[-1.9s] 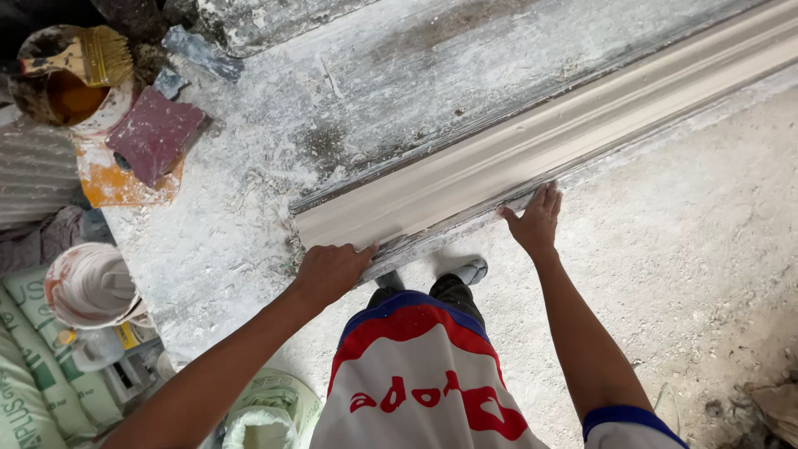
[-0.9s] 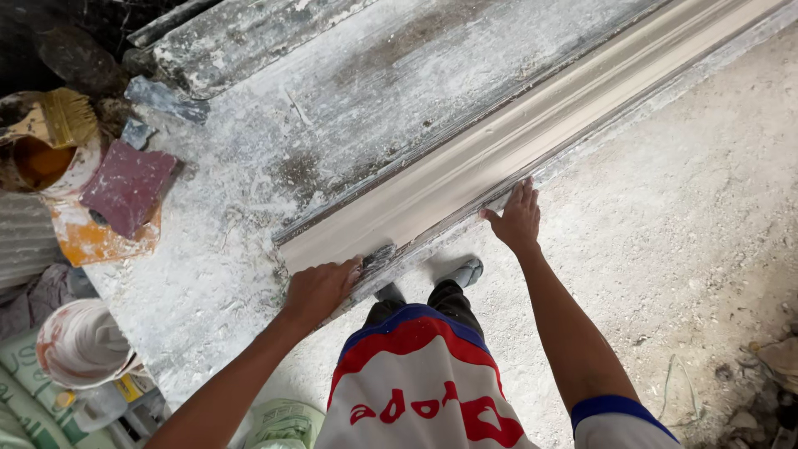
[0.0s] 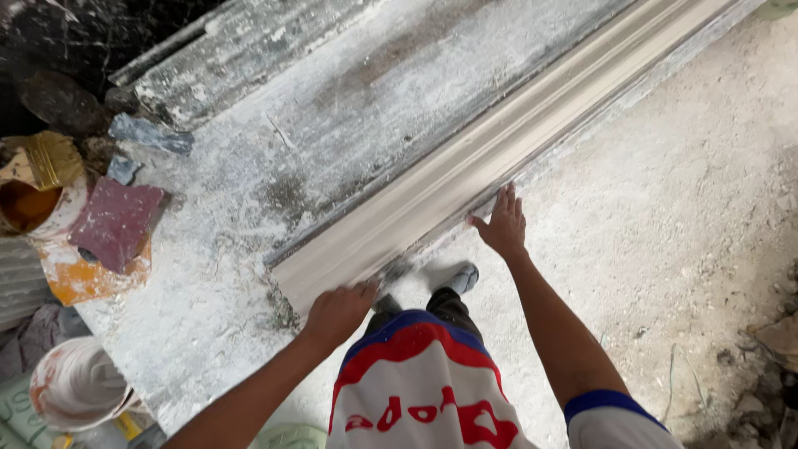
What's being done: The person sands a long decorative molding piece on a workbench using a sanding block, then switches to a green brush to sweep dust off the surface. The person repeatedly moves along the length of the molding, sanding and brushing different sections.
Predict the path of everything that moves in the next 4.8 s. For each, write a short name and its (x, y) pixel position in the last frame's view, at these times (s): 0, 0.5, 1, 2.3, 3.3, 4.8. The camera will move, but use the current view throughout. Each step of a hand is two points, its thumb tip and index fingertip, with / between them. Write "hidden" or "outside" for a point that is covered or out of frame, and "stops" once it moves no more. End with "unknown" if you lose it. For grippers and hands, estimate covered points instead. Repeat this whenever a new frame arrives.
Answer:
metal putty knife scraper: (388, 276) (403, 247) (417, 254) (434, 240) (440, 247) (499, 198)
left hand: (379, 290)/(383, 270) (379, 281)/(382, 265) (393, 289)/(402, 261) (407, 270)/(415, 250) (426, 260)/(435, 240) (485, 210)/(480, 209)

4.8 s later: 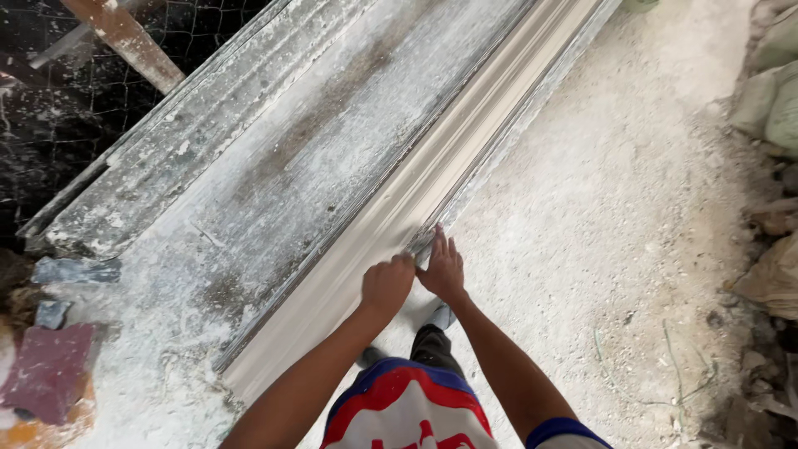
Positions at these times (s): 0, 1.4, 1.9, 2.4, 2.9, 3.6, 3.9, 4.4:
metal putty knife scraper: (416, 251) (458, 213) (458, 211) (476, 186) (477, 182) (519, 127) (460, 184) (508, 132)
left hand: (406, 265)/(402, 265) (442, 235)/(440, 215) (441, 241)/(447, 213) (458, 214)/(462, 191) (468, 207)/(473, 185) (513, 136)/(509, 132) (458, 194)/(450, 194) (501, 143)/(492, 143)
right hand: (414, 266)/(438, 228) (504, 171)/(525, 134) (498, 165)/(521, 130) (498, 166)/(519, 131) (497, 163)/(519, 127) (501, 163)/(521, 126) (502, 157)/(523, 124) (506, 151)/(525, 118)

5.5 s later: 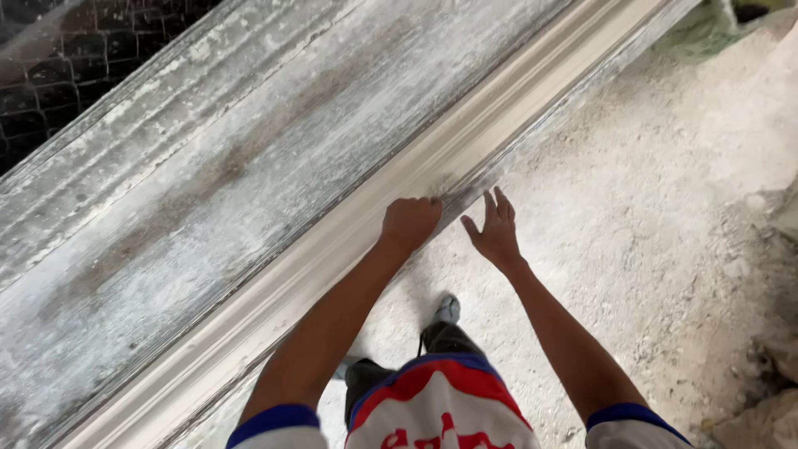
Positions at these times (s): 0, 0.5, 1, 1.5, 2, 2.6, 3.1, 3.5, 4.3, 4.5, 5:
metal putty knife scraper: (450, 205) (409, 237) (433, 197) (521, 95) (495, 164) (546, 131) (656, 14) (550, 94) (595, 104) (685, 9) (648, 65)
left hand: (423, 215)/(424, 209) (385, 249)/(398, 234) (414, 212)/(410, 205) (515, 109)/(505, 119) (473, 187)/(476, 160) (524, 152)/(527, 130) (633, 27)/(627, 29) (555, 105)/(539, 109) (589, 124)/(574, 116) (668, 29)/(665, 32) (629, 84)/(631, 65)
right hand: (463, 220)/(487, 192) (457, 205)/(488, 174) (459, 203)/(481, 167) (471, 202)/(483, 168) (568, 110)/(581, 83) (612, 75)/(623, 48) (663, 51)/(664, 27) (678, 15)/outside (683, 10)/outside (682, 17)/outside (692, 18)/outside

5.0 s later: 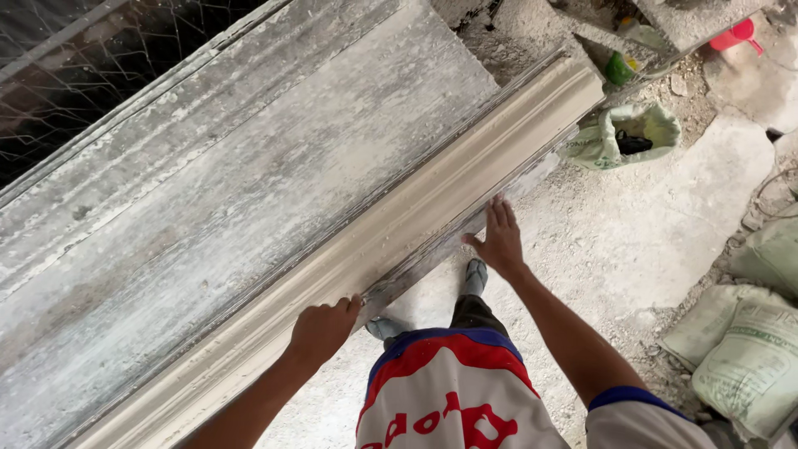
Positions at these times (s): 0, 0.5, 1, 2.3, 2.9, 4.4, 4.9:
metal putty knife scraper: (370, 299) (407, 260) (497, 200) (466, 205) (424, 252) (548, 171) (550, 165)
left hand: (341, 318)/(354, 295) (378, 275)/(388, 257) (481, 212)/(483, 202) (452, 227)/(447, 213) (399, 275)/(409, 254) (532, 176)/(529, 173) (543, 170)/(538, 162)
right hand: (462, 236)/(494, 198) (509, 224)/(525, 193) (543, 175)/(550, 180) (541, 177)/(546, 179) (544, 178)/(547, 179) (546, 170)/(542, 165) (543, 173)/(539, 164)

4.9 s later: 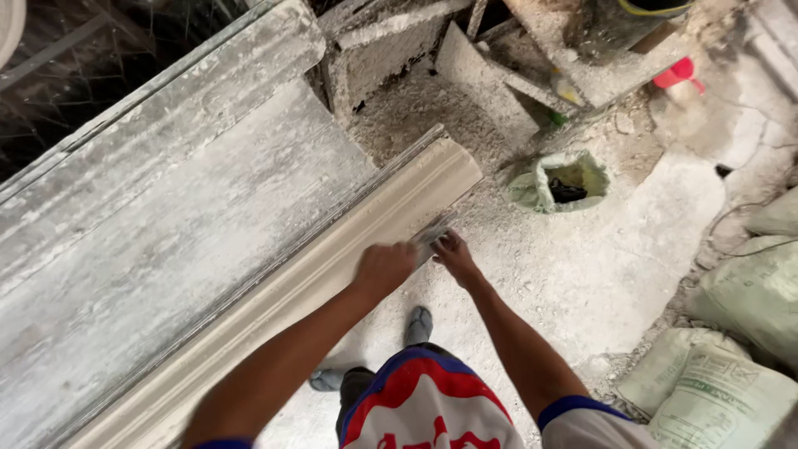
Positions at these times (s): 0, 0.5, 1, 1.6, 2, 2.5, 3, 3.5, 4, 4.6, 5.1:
metal putty knife scraper: (425, 243) (457, 219) (436, 231) (445, 212) (449, 212) (458, 207) (351, 293) (327, 327) (350, 303) (399, 267) (223, 395)
left hand: (418, 248)/(414, 239) (433, 236)/(434, 227) (427, 240)/(427, 230) (442, 229)/(435, 223) (443, 232)/(433, 219) (454, 226)/(447, 222) (344, 310)/(340, 292) (295, 352)/(312, 326) (321, 321)/(335, 304) (382, 280)/(381, 279) (221, 424)/(214, 409)
right hand: (435, 241)/(436, 230) (433, 245)/(431, 235) (431, 245)/(431, 242) (432, 241)/(432, 238) (429, 249)/(434, 230) (422, 254)/(425, 244) (433, 254)/(439, 255) (441, 258)/(444, 256) (440, 250)/(444, 247) (439, 252)/(442, 243) (452, 265)/(447, 253)

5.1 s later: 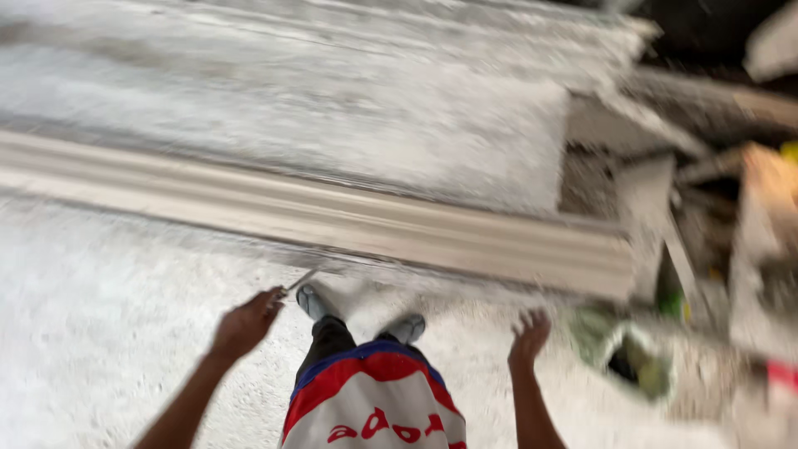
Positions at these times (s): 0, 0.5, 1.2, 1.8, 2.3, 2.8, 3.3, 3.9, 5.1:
metal putty knife scraper: (294, 284) (180, 422) (65, 428) outside outside outside outside outside outside
left hand: (280, 307)/(279, 291) (185, 430)/(183, 427) (75, 437)/(85, 430) outside outside outside outside outside outside
right hand: (554, 314)/(544, 301) (357, 299)/(368, 302) (103, 340)/(120, 336) outside outside outside outside outside outside

